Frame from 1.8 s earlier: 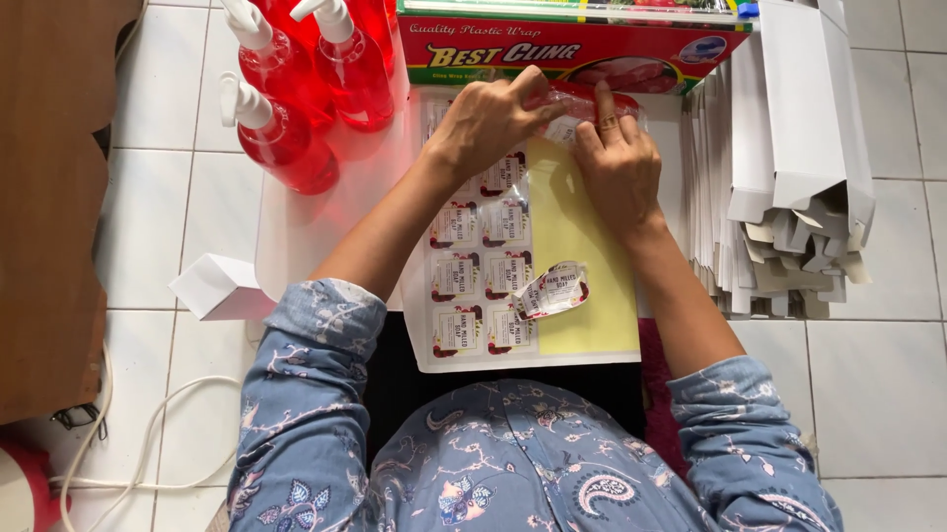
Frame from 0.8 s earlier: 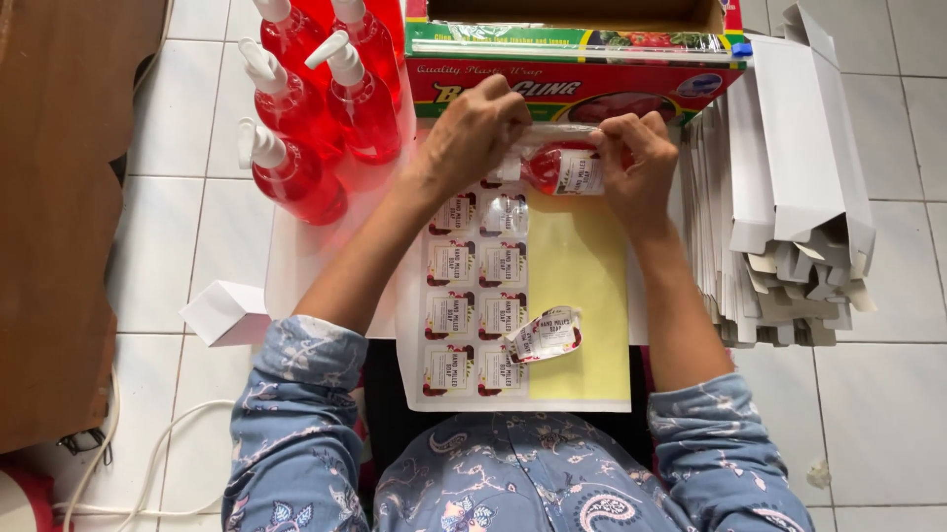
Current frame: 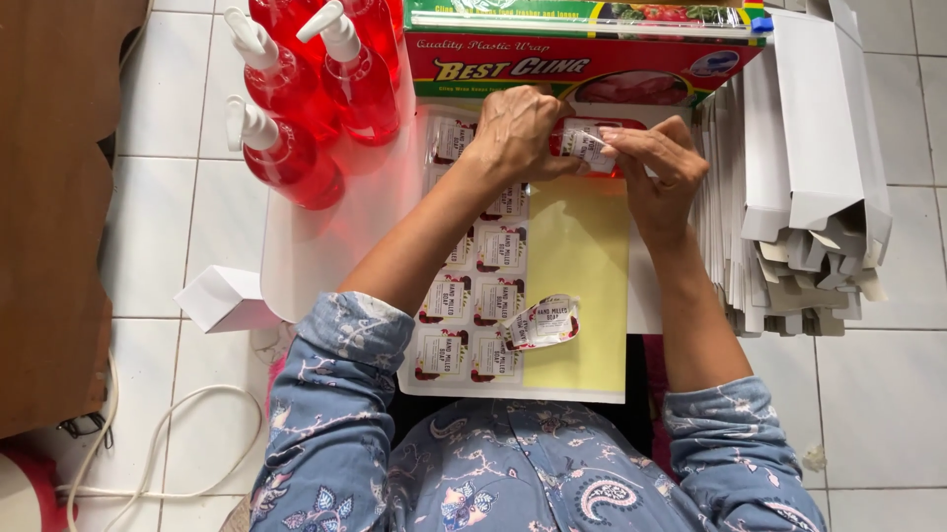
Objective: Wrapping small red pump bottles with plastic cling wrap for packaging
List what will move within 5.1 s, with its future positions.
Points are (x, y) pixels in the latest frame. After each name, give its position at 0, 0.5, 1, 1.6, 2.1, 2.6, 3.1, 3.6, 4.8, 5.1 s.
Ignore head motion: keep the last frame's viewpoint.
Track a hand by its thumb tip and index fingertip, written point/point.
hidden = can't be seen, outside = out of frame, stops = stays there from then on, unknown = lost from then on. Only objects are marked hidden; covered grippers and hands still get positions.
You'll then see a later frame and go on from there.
red pump bottle with white label: (583, 148) (566, 144) (561, 147) (562, 147) (572, 145) (576, 142) (578, 148) (578, 147) (563, 134) (562, 127)
piece of clear cling wrap: (592, 140) (570, 125) (569, 127) (575, 124) (584, 140) (591, 151) (603, 168) (595, 164) (568, 121) (553, 121)
left hand: (576, 164)/(545, 133) (523, 150)/(565, 78) (531, 117)/(533, 113) (531, 89)/(523, 88) (554, 144)/(563, 126) (555, 135)/(567, 104) (549, 146)/(572, 108) (555, 150)/(577, 110) (559, 135)/(554, 110) (532, 120)/(545, 114)
right hand: (600, 143)/(602, 142) (597, 133)/(609, 138) (602, 122)/(609, 140) (605, 123)/(613, 139) (596, 139)/(603, 142) (596, 167)/(591, 155) (631, 200)/(625, 181) (599, 182)/(602, 176) (592, 129)/(570, 103) (559, 138)/(566, 95)

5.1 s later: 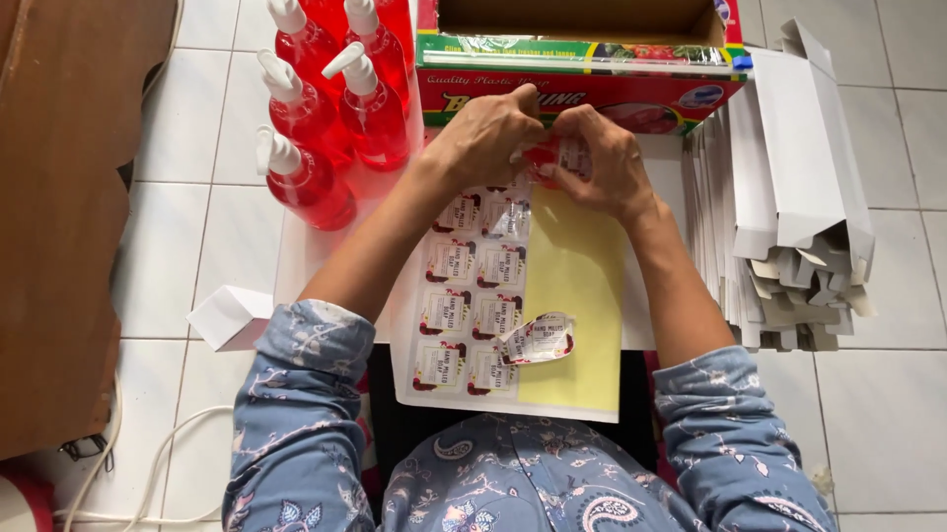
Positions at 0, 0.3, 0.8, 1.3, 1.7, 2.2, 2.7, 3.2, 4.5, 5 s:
red pump bottle with white label: (553, 158) (549, 162) (552, 165) (550, 164) (545, 167) (541, 169) (543, 170) (539, 167) (595, 135) (595, 208)
piece of clear cling wrap: (545, 152) (547, 142) (546, 139) (547, 143) (554, 153) (537, 146) (537, 155) (527, 164) (542, 97) (621, 174)
left hand: (525, 152)/(537, 146) (537, 128)/(543, 131) (529, 121)/(515, 134) (531, 171)/(533, 151) (535, 155)/(515, 149) (521, 138)/(517, 138) (515, 176)/(504, 149) (512, 169)/(507, 146) (544, 139)/(571, 127) (633, 190)/(692, 195)
right hand: (551, 168)/(556, 129) (553, 149)/(559, 140) (551, 144)/(557, 140) (548, 147)/(556, 143) (538, 157)/(560, 139) (547, 151)/(554, 144) (547, 156)/(550, 148) (543, 177)/(549, 173) (564, 172)/(596, 83) (570, 223)/(587, 171)

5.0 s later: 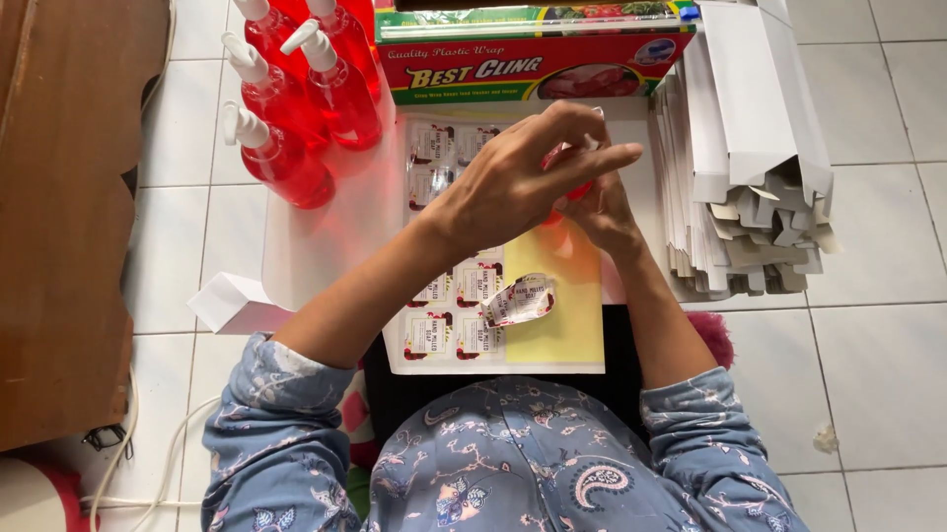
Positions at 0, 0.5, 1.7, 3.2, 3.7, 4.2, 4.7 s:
red pump bottle with white label: (567, 180) (559, 167) (570, 183) (543, 159) stops
piece of clear cling wrap: (580, 140) (600, 141) (583, 143) (570, 112) (571, 109) (580, 85) (561, 95)
left hand: (581, 149)/(635, 147) (605, 163)/(600, 49) (600, 204)/(598, 158) (588, 142)/(570, 70) (578, 142)/(559, 60) (574, 140)/(546, 63) (576, 145)/(560, 65)
right hand: (543, 197)/(556, 145) (609, 152)/(607, 148) (580, 137)/(591, 145) (588, 87)/(588, 79) (572, 113)/(551, 84) (583, 33)/(591, 22) (525, 137)/(570, 102)

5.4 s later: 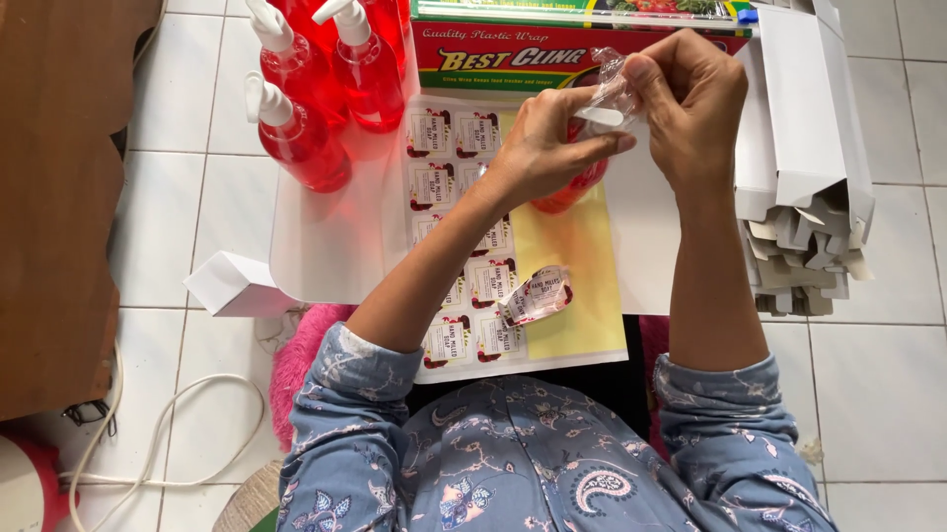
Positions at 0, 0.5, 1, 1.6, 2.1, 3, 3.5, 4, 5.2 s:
red pump bottle with white label: (574, 166) (572, 171) (578, 168) (581, 168) (589, 152) (603, 145) (591, 146) (588, 146) (568, 152)
piece of clear cling wrap: (613, 92) (616, 88) (621, 88) (622, 87) (620, 99) (607, 102) (613, 109) (613, 117) (579, 115)
left hand: (627, 145)/(614, 123) (610, 116)/(617, 92) (613, 116)/(594, 58) (617, 108)/(609, 111) (640, 117)/(626, 117) (614, 139)/(594, 71) (613, 161)/(608, 106) (613, 156)/(606, 114) (586, 129)/(588, 127)
right hand: (621, 58)/(633, 75) (646, 66)/(651, 48) (649, 88)/(653, 86) (653, 68)/(656, 81) (642, 78)/(646, 87) (620, 115)/(622, 125) (624, 131)/(634, 130) (613, 165)/(620, 155) (585, 95)/(584, 64)

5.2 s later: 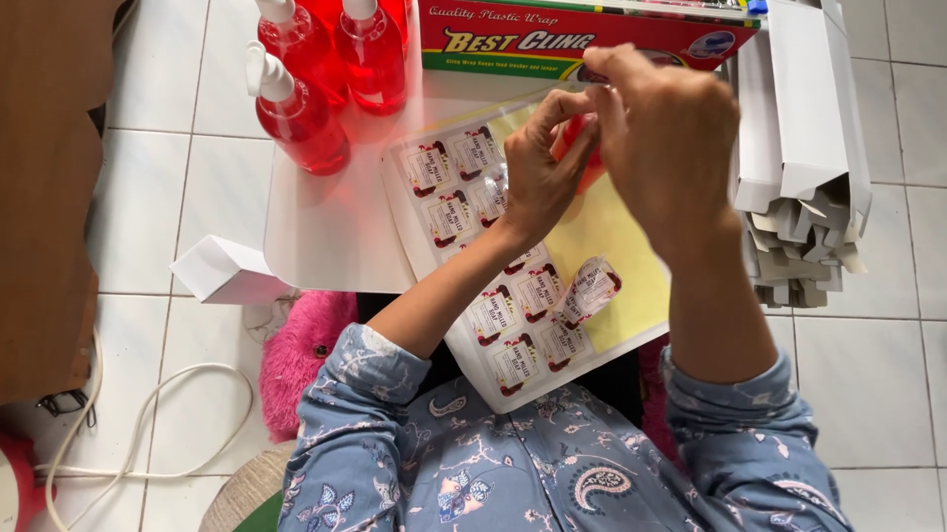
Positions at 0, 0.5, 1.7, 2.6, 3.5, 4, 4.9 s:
red pump bottle with white label: (579, 145) (594, 144) (582, 153) (599, 151) (589, 157) (592, 149) (548, 161)
piece of clear cling wrap: (592, 106) (617, 102) (616, 111) (624, 112) (613, 121) (623, 104) (546, 134)
yellow sheet of sticker labels: (530, 242) (530, 242) (530, 242) (530, 242) (530, 242) (538, 241) (508, 227)
left hand: (598, 122)/(600, 120) (604, 121)/(603, 115) (603, 111)/(601, 99) (610, 100)/(606, 102) (623, 96)/(609, 75) (551, 248)/(526, 193) (539, 205)/(566, 158)
right hand: (600, 86)/(601, 54) (632, 87)/(642, 68) (603, 131)/(615, 118) (658, 106)/(660, 113) (635, 123)/(619, 96) (604, 124)/(608, 97) (635, 138)/(637, 106)

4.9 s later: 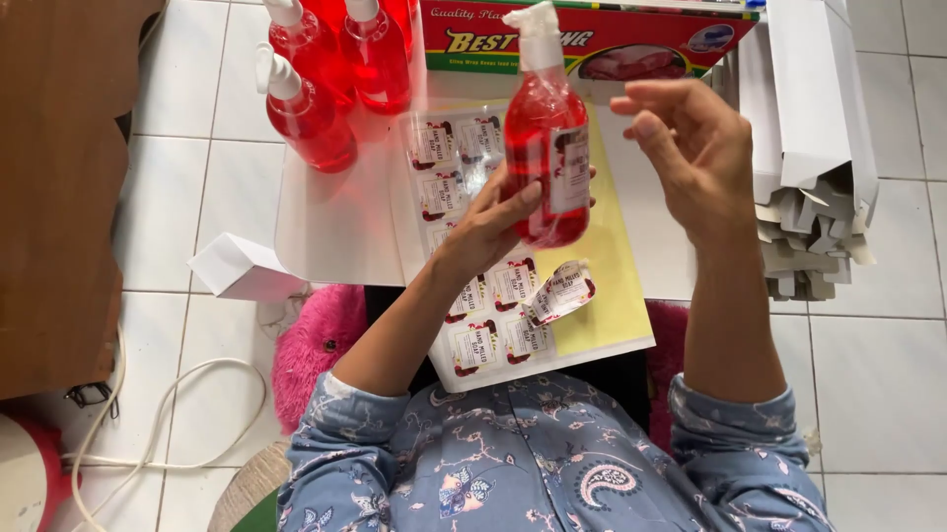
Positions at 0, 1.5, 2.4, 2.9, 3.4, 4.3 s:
red pump bottle with white label: (547, 152) (554, 173) (562, 172) (569, 181) (581, 183) (585, 182)
piece of clear cling wrap: (545, 126) (547, 171) (562, 169) (608, 182) (633, 181) (629, 181)
left hand: (538, 195)/(566, 149) (590, 204)/(556, 163) (586, 187)/(540, 201) (598, 212)/(607, 149) (605, 209)/(611, 163) (610, 201)/(615, 161)
right hand: (632, 126)/(634, 95) (632, 192)/(638, 186) (608, 183)/(625, 167) (612, 182)/(617, 174) (661, 172)/(658, 180) (634, 176)/(626, 161)

